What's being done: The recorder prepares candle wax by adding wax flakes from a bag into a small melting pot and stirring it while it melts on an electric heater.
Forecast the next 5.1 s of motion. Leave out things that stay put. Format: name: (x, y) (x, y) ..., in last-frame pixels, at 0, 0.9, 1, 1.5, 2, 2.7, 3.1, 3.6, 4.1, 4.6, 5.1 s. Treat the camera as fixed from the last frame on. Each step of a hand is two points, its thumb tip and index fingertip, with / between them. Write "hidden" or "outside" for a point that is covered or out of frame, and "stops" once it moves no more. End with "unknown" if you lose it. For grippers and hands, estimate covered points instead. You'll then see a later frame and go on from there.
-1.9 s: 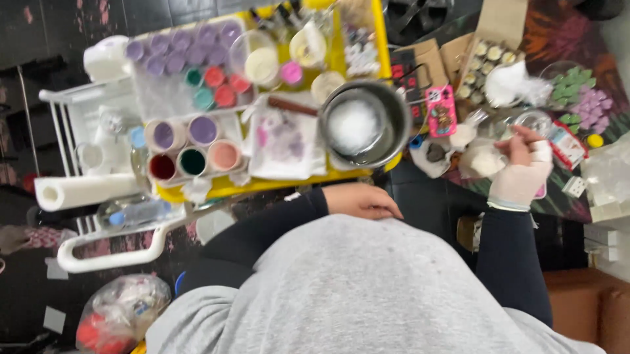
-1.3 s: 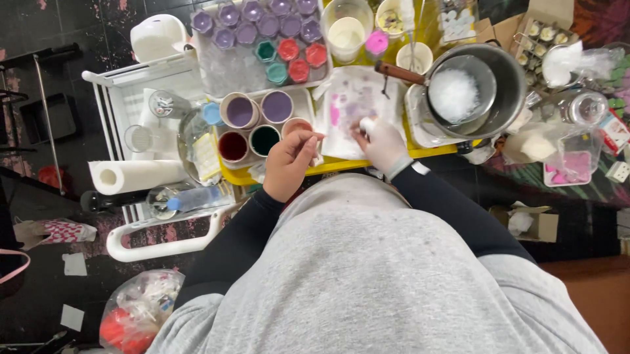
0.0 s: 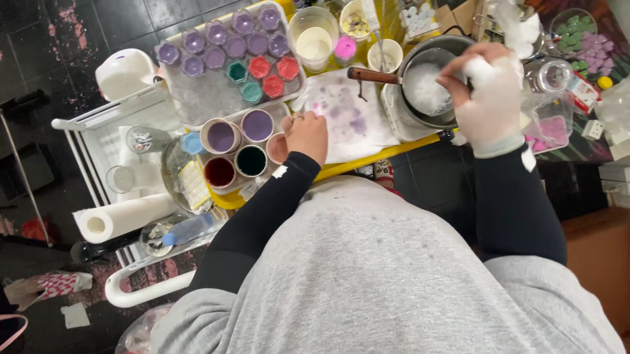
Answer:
small metal melting pot with wooden handle: (429, 87) (429, 87) (429, 87) (429, 87) (429, 87) (416, 94) (422, 100) (421, 90) (421, 90) (421, 90) (401, 103)
metal stirring spoon with white handle: (376, 29) (376, 29) (376, 29) (376, 29) (376, 29) (376, 29) (376, 29) (359, 19) (360, 10) (480, 21) (416, 88)
left hand: (318, 128)/(319, 128) (319, 133)/(316, 124) (320, 132)/(317, 123) (315, 126)/(313, 125) (364, 101)/(361, 97) (404, 103)/(402, 100) (402, 114)/(393, 113) (354, 145)/(348, 142) (355, 148)/(351, 142) (356, 119)/(354, 107) (350, 109)/(353, 92)
right hand: (446, 80)/(452, 80) (463, 94)/(472, 93) (465, 94)/(474, 93) (472, 98)/(480, 95) (477, 101)/(482, 99) (475, 110)/(481, 108) (471, 66)/(473, 60) (349, 23)/(345, 5) outside (511, 14)/outside (427, 78)/(430, 73)

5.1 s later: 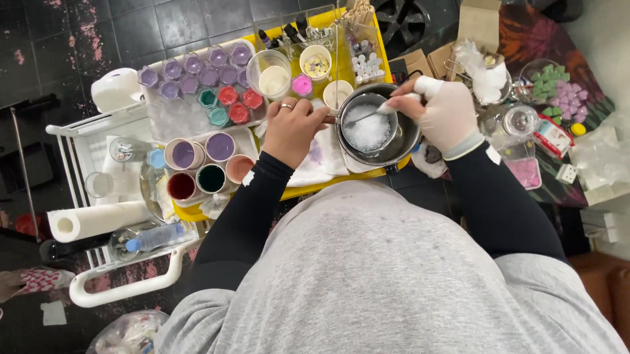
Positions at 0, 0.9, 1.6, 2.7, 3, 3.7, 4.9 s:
metal stirring spoon with white handle: (380, 111) (391, 133) (396, 128) (392, 114) (388, 137) (382, 142) (387, 113)
left hand: (324, 127)/(326, 110) (320, 124)/(322, 118) (319, 121)/(321, 116) (321, 129)/(322, 126) stops
right hand: (390, 102)/(395, 98) (395, 136)/(398, 125) (393, 131)/(393, 120) (392, 118)/(390, 111) (389, 143)/(385, 135) (397, 150)/(389, 145) (388, 123)/(388, 114)

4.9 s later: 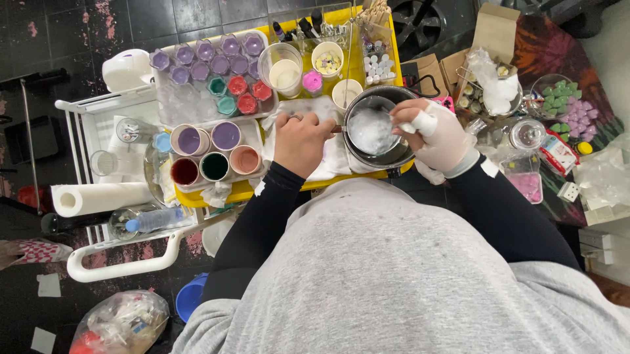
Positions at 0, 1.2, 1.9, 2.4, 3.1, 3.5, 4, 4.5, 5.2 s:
metal stirring spoon with white handle: (396, 123) (396, 124) (375, 134) (381, 146) (376, 147) (402, 125) (381, 125) (378, 147) (384, 147)
right hand: (396, 132)/(397, 123) (398, 132)/(403, 127) (373, 136)/(373, 131) (383, 151)/(382, 142) (377, 152)/(377, 144) (397, 127)/(403, 120) (379, 131)/(379, 123) (381, 152)/(378, 145) (379, 154)/(381, 144)

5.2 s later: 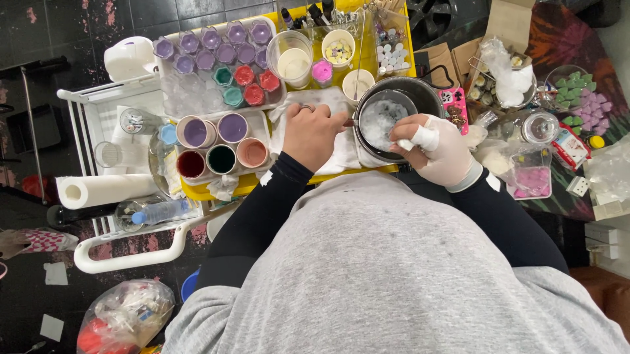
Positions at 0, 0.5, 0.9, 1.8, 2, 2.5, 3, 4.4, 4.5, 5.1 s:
metal stirring spoon with white handle: (397, 141) (404, 124) (402, 116) (386, 123) (405, 102) (390, 138) (424, 116) (427, 122) (419, 128) (426, 120)
right hand: (392, 148)/(394, 138) (402, 136)/(407, 127) (407, 122)/(406, 117) (386, 129)/(385, 121) (400, 108)/(403, 100) (390, 145)/(387, 136) (412, 121)/(423, 112) (422, 119)/(435, 116) (415, 123)/(427, 120) (419, 118)/(429, 116)

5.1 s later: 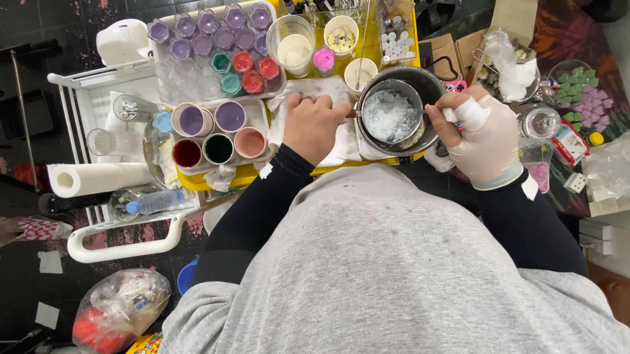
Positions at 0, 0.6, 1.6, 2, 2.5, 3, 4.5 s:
metal stirring spoon with white handle: (433, 113) (428, 118) (421, 108) (418, 132) (430, 115) (422, 124) (419, 112)
right hand: (426, 111)/(436, 109) (422, 118)/(434, 113) (414, 113)/(424, 107) (413, 132)/(425, 127) (424, 118)/(433, 111) (417, 125)/(428, 120) (415, 120)/(426, 113)

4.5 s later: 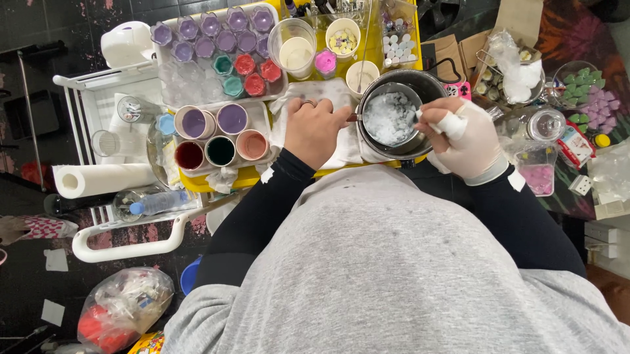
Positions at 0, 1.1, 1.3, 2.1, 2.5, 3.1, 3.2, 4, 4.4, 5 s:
metal stirring spoon with white handle: (420, 116) (421, 113) (422, 133) (427, 112) (423, 136) (408, 107) (414, 111) (429, 117) (397, 123) (394, 134)
left hand: (346, 122)/(345, 118) (346, 122)/(347, 118) (345, 123)/(345, 120) (346, 124)/(345, 117) (344, 121)/(333, 107) (335, 116)/(340, 119) stops
right hand: (416, 124)/(428, 117) (418, 122)/(429, 120) (415, 132)/(426, 129) (424, 122)/(437, 118) (416, 136)/(427, 132) (400, 115)/(407, 110) (408, 114)/(417, 111) (421, 118)/(431, 112) (391, 131)/(395, 124) (392, 142)/(396, 134)

